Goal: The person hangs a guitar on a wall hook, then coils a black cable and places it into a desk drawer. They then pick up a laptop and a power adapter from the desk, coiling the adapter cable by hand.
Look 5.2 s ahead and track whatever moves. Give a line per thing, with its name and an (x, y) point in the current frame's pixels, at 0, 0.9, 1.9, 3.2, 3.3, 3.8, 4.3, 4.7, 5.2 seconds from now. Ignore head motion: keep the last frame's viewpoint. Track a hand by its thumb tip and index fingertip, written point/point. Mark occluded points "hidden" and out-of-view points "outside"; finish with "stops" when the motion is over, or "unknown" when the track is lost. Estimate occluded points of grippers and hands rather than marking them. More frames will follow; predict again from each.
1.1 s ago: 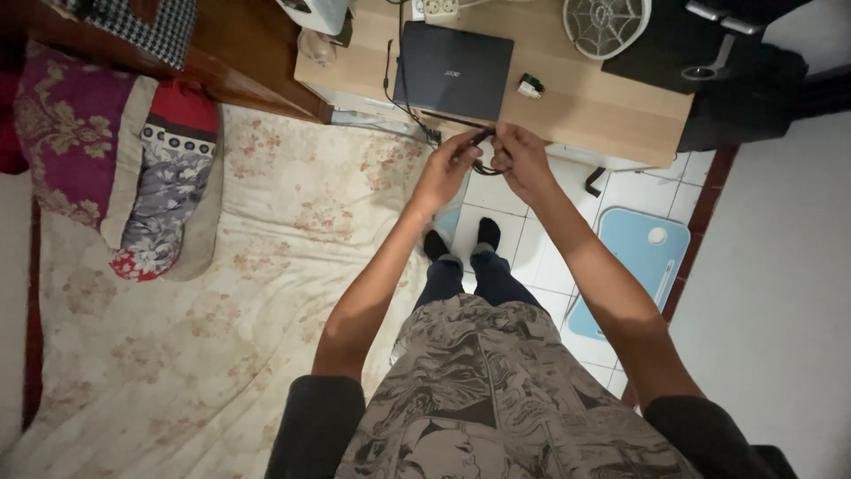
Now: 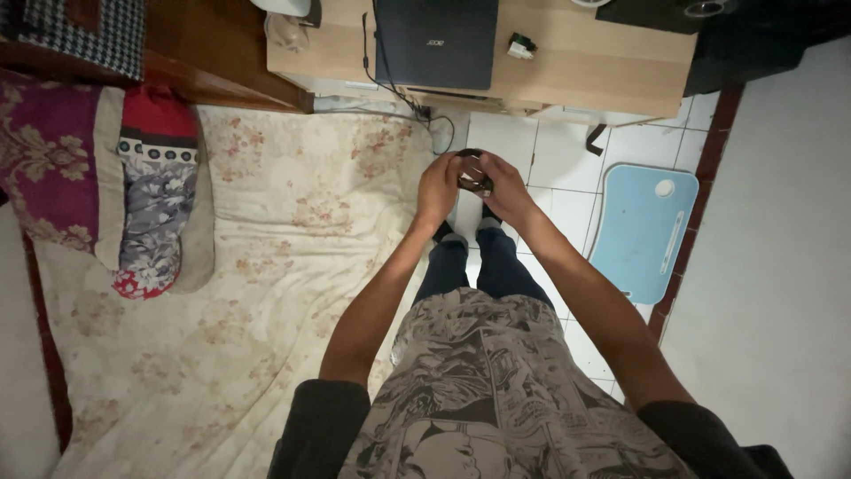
coiled black cable: (471, 172) (481, 202) (474, 194) (450, 15) hidden hidden hidden hidden hidden
black power adapter with cable: (420, 112) (420, 112) (420, 112) (420, 112) (420, 112) (420, 112) (420, 112) (420, 112) (436, 77)
left hand: (455, 158)/(461, 154) (470, 198)/(469, 188) (464, 190)/(460, 182) (445, 15)/(437, 6) (443, 17)/(435, 9) (434, 20)/(429, 6) (437, 28)/(426, 14) (442, 36)/(429, 19) outside
right hand: (487, 156)/(471, 154) (497, 200)/(491, 191) (486, 195)/(491, 188) (457, 20)/(460, 6) (457, 20)/(461, 4) (453, 18)/(457, 3) (454, 32)/(457, 17) (458, 44)/(459, 19) (472, 11)/outside

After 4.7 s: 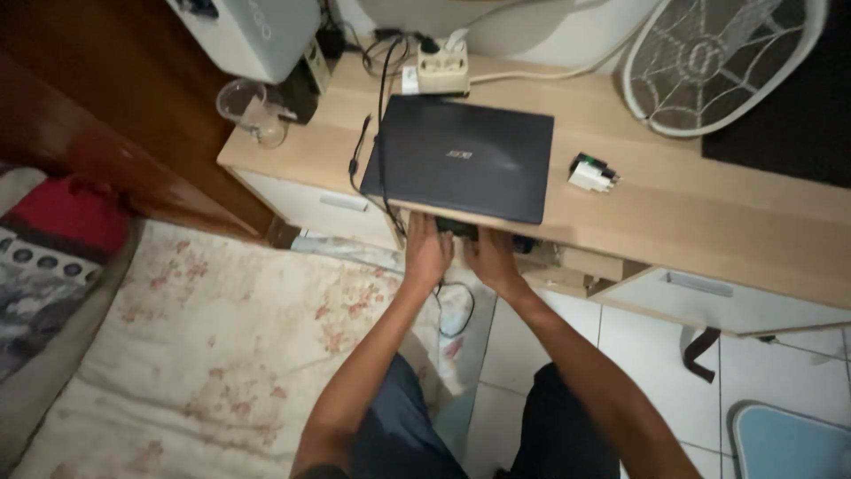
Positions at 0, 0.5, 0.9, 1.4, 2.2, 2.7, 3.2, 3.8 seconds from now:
black power adapter with cable: (437, 286) (428, 252) (423, 252) (422, 248) (432, 245) (438, 241) (438, 283) (441, 308)
left hand: (447, 229)/(433, 204) (349, 150)/(339, 148) (317, 171)/(315, 172) (340, 220)/(337, 212) (413, 228)/(411, 223) (428, 225)/(429, 223) (401, 214)/(405, 217) (387, 246)/(392, 242)
right hand: (466, 240)/(475, 212) (499, 219)/(501, 203) (505, 227)/(503, 212) (410, 269)/(428, 226) (455, 229)/(447, 219) (479, 173)/(465, 190) (447, 208)/(437, 201) (431, 235)/(419, 255)

